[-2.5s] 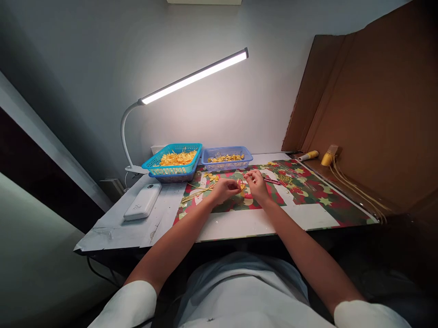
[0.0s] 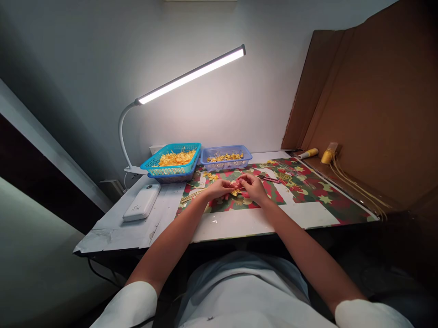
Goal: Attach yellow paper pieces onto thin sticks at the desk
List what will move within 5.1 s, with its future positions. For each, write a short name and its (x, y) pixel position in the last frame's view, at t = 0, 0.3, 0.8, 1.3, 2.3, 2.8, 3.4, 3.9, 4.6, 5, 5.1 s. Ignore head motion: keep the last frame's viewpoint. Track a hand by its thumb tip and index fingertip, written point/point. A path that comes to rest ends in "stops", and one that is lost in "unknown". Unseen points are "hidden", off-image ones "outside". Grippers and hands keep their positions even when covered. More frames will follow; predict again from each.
yellow paper flower on a thin stick: (235, 191) (236, 192) (236, 192) (238, 194) (237, 192) (236, 194) (237, 183) (240, 184) (237, 188) stops
left hand: (237, 190)/(235, 193) (238, 191)/(236, 192) (241, 193)/(239, 194) (241, 193)/(238, 195) (239, 187)/(237, 178) (239, 179)/(238, 187) (241, 186)/(240, 178) (243, 184)/(242, 182) (241, 189)/(237, 186) (238, 185)/(236, 186) (237, 185)/(235, 186)
right hand: (238, 179)/(239, 180) (238, 180)/(238, 181) (243, 175)/(243, 176) (244, 176)/(242, 176) (242, 177)/(241, 177) (241, 177)/(239, 178) (239, 180)/(237, 182) (242, 180)/(239, 177) (238, 187)/(240, 189) stops

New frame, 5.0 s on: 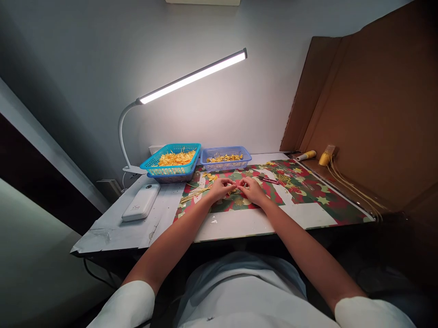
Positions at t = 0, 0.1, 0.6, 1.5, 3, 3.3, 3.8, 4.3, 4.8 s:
red thread snips: (269, 180) (269, 180) (269, 180) (269, 180) (239, 182) (239, 182) (243, 176) (254, 173) (266, 182)
left hand: (238, 186)/(235, 187) (237, 186)/(235, 187) (233, 182)/(233, 188) (232, 173)/(232, 179) (234, 174)/(234, 176) (233, 173)/(233, 177) (233, 172)/(233, 176) (229, 169)/(229, 173) (236, 174)/(235, 177)
right hand: (239, 186)/(241, 188) (239, 186)/(241, 188) (237, 186)/(239, 188) (245, 180)/(242, 179) (235, 183)/(244, 191) (235, 183)/(243, 192) (235, 180)/(238, 181) (251, 178)/(252, 182) (238, 180)/(237, 183)

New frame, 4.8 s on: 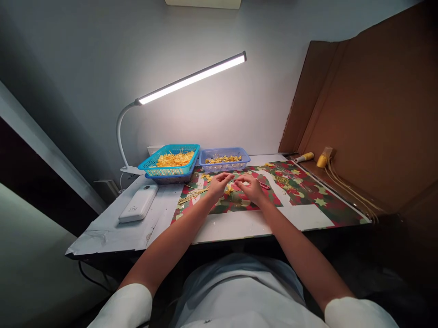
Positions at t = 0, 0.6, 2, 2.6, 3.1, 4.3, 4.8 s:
left hand: (234, 176)/(234, 178) (234, 175)/(234, 177) (230, 175)/(229, 178) (230, 176)/(230, 179) (230, 177)/(230, 180) (230, 184)/(232, 184) (235, 193)/(235, 191)
right hand: (236, 182)/(236, 184) (240, 183)/(239, 176) (356, 184)/(354, 185) (353, 186)/(350, 187) (353, 187)/(351, 188) (235, 191)/(239, 192) (235, 188)/(237, 192)

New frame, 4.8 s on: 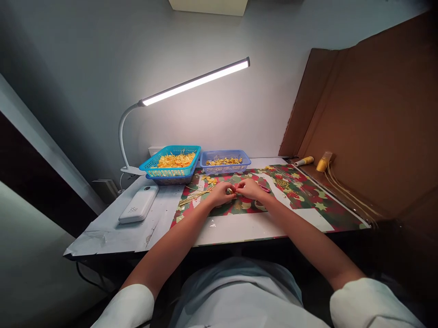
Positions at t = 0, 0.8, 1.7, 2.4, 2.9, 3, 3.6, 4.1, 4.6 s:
left hand: (235, 195)/(236, 194) (233, 185)/(231, 188) (235, 189)/(233, 190) (236, 189)/(234, 192) (232, 188)/(231, 192) stops

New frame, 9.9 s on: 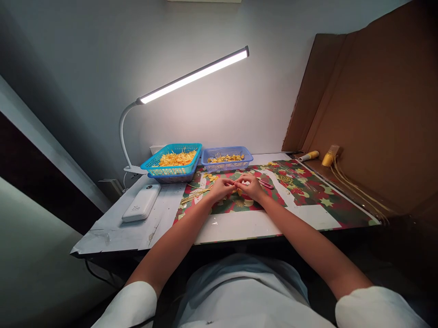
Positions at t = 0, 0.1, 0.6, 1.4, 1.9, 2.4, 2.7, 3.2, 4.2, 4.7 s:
left hand: (239, 186)/(237, 189) (239, 186)/(237, 189) (239, 187)/(235, 190) (237, 181)/(231, 177) (239, 181)/(230, 176) (238, 185)/(236, 180) (239, 185)/(236, 182) (239, 184)/(233, 184) (237, 189)/(237, 189) (240, 189)/(235, 187)

